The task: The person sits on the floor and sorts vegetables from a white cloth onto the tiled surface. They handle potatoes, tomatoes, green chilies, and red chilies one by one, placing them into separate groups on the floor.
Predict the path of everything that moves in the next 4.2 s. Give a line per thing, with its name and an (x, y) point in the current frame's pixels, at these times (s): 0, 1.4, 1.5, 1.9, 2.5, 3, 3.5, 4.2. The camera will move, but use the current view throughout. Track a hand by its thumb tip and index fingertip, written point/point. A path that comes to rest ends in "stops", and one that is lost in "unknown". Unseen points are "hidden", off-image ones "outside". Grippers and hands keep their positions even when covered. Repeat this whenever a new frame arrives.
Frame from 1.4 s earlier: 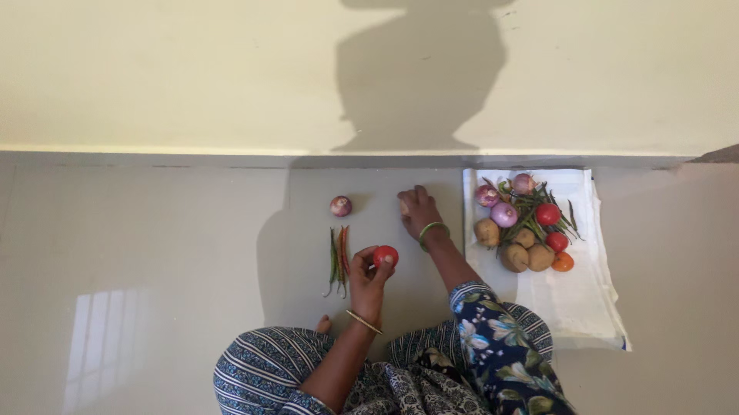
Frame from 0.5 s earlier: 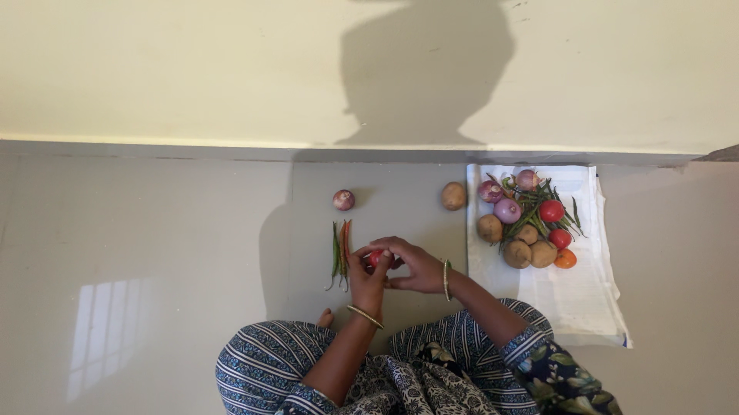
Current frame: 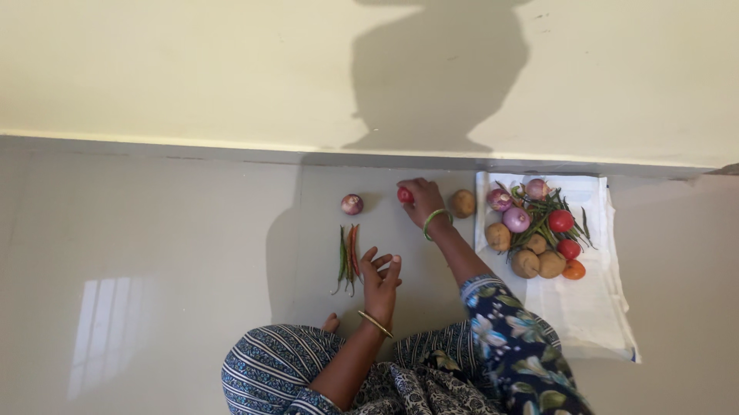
brown potato: (498, 236) (498, 236) (498, 236) (498, 236) (473, 242) (453, 247) (406, 276) (387, 263)
left hand: (397, 259)/(376, 249) (395, 258)/(373, 245) (393, 258)/(370, 245) (393, 255)/(370, 242) (391, 256)/(368, 243) (395, 254)/(373, 241) (414, 273)/(406, 261) (393, 259)/(379, 247)
right hand: (407, 207)/(401, 187) (510, 231)/(513, 225) (525, 228)/(530, 226) (495, 235)/(503, 224) (483, 239)/(488, 217) (447, 254)/(455, 231) (401, 292)/(410, 257) (394, 301)/(404, 256)

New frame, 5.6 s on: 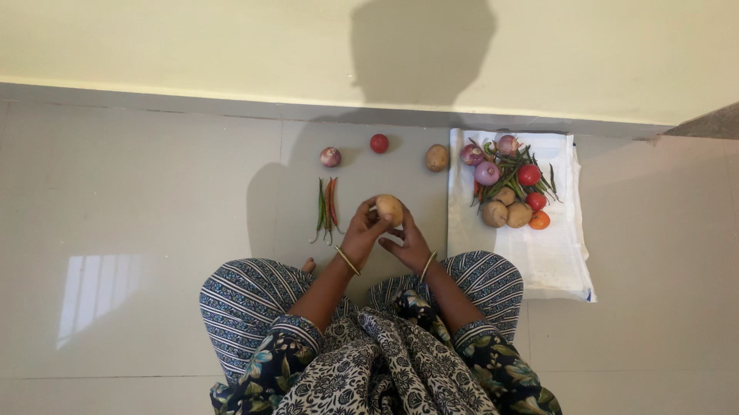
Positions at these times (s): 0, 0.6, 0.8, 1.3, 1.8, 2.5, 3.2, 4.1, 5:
brown potato: (389, 210) (388, 213) (393, 219) (378, 207) (390, 219) (372, 205) (390, 219) (388, 219) (379, 206)
left hand: (388, 218)/(382, 199) (390, 226)/(385, 199) (391, 229)/(389, 202) (375, 215)/(372, 194) (392, 224)/(390, 208) (370, 209)/(362, 189) (391, 229)/(384, 203) (385, 227)/(386, 205) (381, 218)/(373, 195)
right hand: (379, 240)/(394, 199) (377, 243)/(388, 202) (377, 242)/(393, 200) (379, 240)/(393, 198) (376, 243)/(390, 201) (375, 245)/(386, 200) (376, 243)/(390, 199) (375, 244)/(385, 201) (375, 246)/(378, 203)

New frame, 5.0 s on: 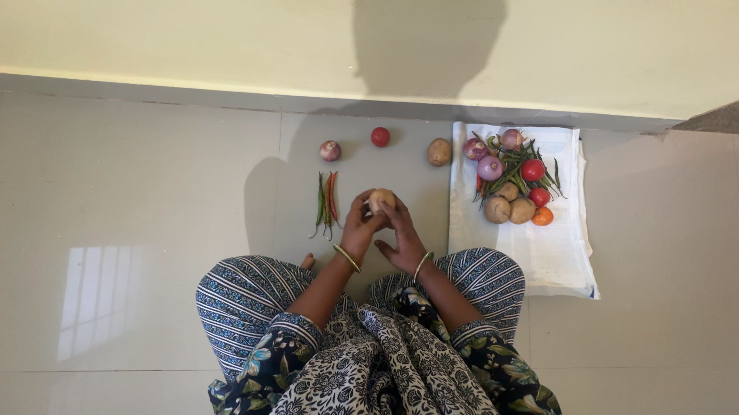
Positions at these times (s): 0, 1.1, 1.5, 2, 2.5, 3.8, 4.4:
brown potato: (381, 203) (382, 208) (391, 214) (372, 201) (390, 213) (390, 211) (382, 206)
left hand: (383, 215)/(375, 192) (388, 214)/(380, 196) (390, 217)/(386, 204) (371, 207)/(368, 193) (385, 218)/(384, 199) (386, 219)/(382, 196) (383, 214)/(376, 192)

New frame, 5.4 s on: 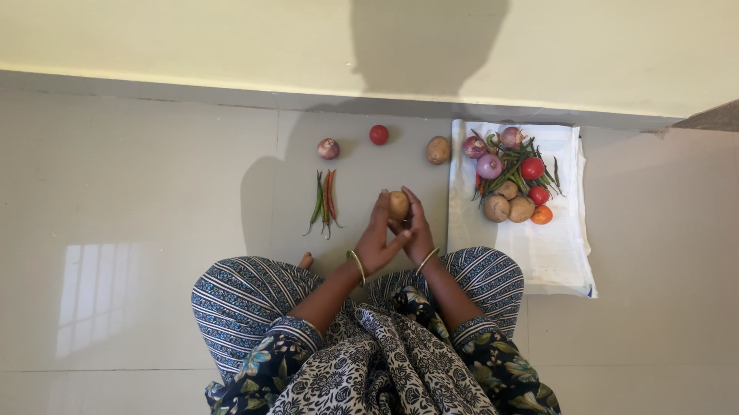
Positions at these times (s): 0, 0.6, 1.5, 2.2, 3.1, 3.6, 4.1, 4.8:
brown potato: (397, 205) (393, 224) (399, 206) (409, 194) (405, 199) (383, 226) (407, 200) (384, 216)
left hand: (408, 232)/(383, 190) (393, 219)/(391, 196) (401, 221)/(386, 190) (416, 241)/(402, 198) (407, 230)/(388, 193) (381, 206)/(372, 182) (410, 234)/(396, 198) (381, 206)/(370, 184)
right hand: (388, 220)/(403, 187) (378, 240)/(383, 207) (394, 220)/(401, 193) (413, 205)/(418, 182) (411, 205)/(413, 184) (387, 239)/(378, 208) (407, 210)/(414, 186) (386, 229)/(384, 199)

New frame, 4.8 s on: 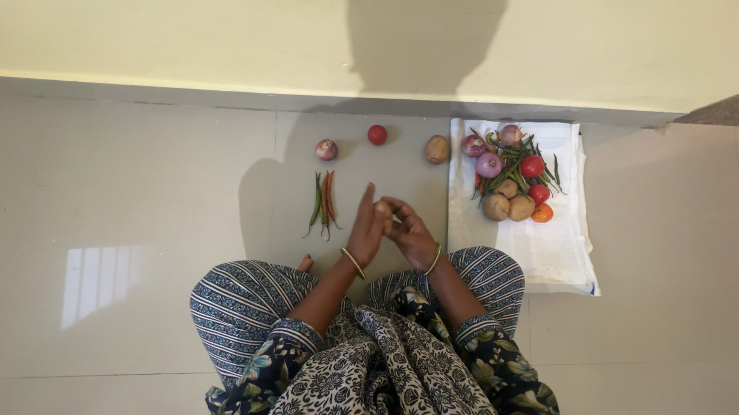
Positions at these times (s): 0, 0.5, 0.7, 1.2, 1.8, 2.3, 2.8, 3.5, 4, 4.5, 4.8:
brown potato: (385, 217) (396, 211) (385, 228) (406, 199) (384, 224) (409, 197) (382, 225) (397, 209) (388, 209) (404, 196) (399, 216)
left hand: (381, 207)/(370, 185) (402, 223)/(387, 188) (376, 205)/(367, 179) (416, 238)/(400, 198) (376, 203)/(362, 182) (420, 243)/(401, 200) (377, 201)/(369, 178) (405, 225)/(387, 189) (391, 215)/(372, 184) (416, 239)/(397, 196) (406, 225)/(389, 189)
right hand: (387, 230)/(384, 200) (398, 224)/(397, 195) (388, 240)/(383, 209) (408, 208)/(415, 186) (384, 240)/(382, 209) (409, 208)/(413, 188) (384, 242)/(378, 207) (399, 224)/(396, 193) (401, 217)/(394, 195) (411, 208)/(414, 190) (401, 222)/(402, 203)

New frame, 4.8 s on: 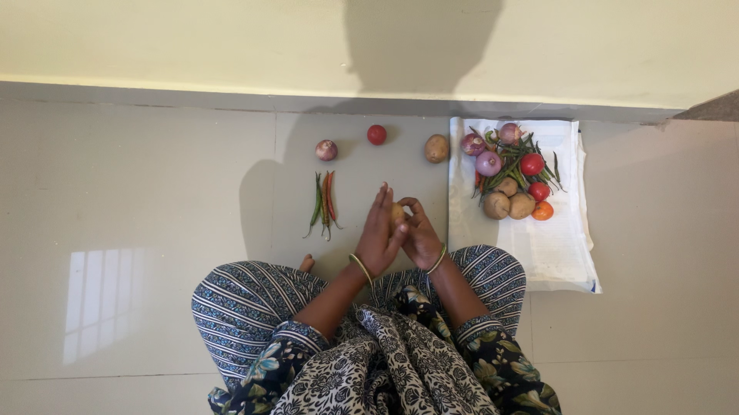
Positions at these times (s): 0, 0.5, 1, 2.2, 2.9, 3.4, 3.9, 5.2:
brown potato: (397, 216) (404, 203) (394, 213) (387, 221) (423, 187) (435, 177) (442, 176) (442, 176)
left hand: (404, 225)/(387, 189) (410, 234)/(394, 195) (402, 222)/(386, 189) (381, 208)/(375, 185) (411, 236)/(402, 208) (411, 233)/(403, 206) (408, 230)/(399, 205) (404, 227)/(394, 205)
right hand: (400, 222)/(400, 203) (414, 205)/(413, 192) (400, 217)/(394, 199) (387, 229)/(381, 206) (418, 191)/(433, 176) (432, 190)/(438, 169) (435, 189)/(452, 164) (478, 196)/(481, 184)

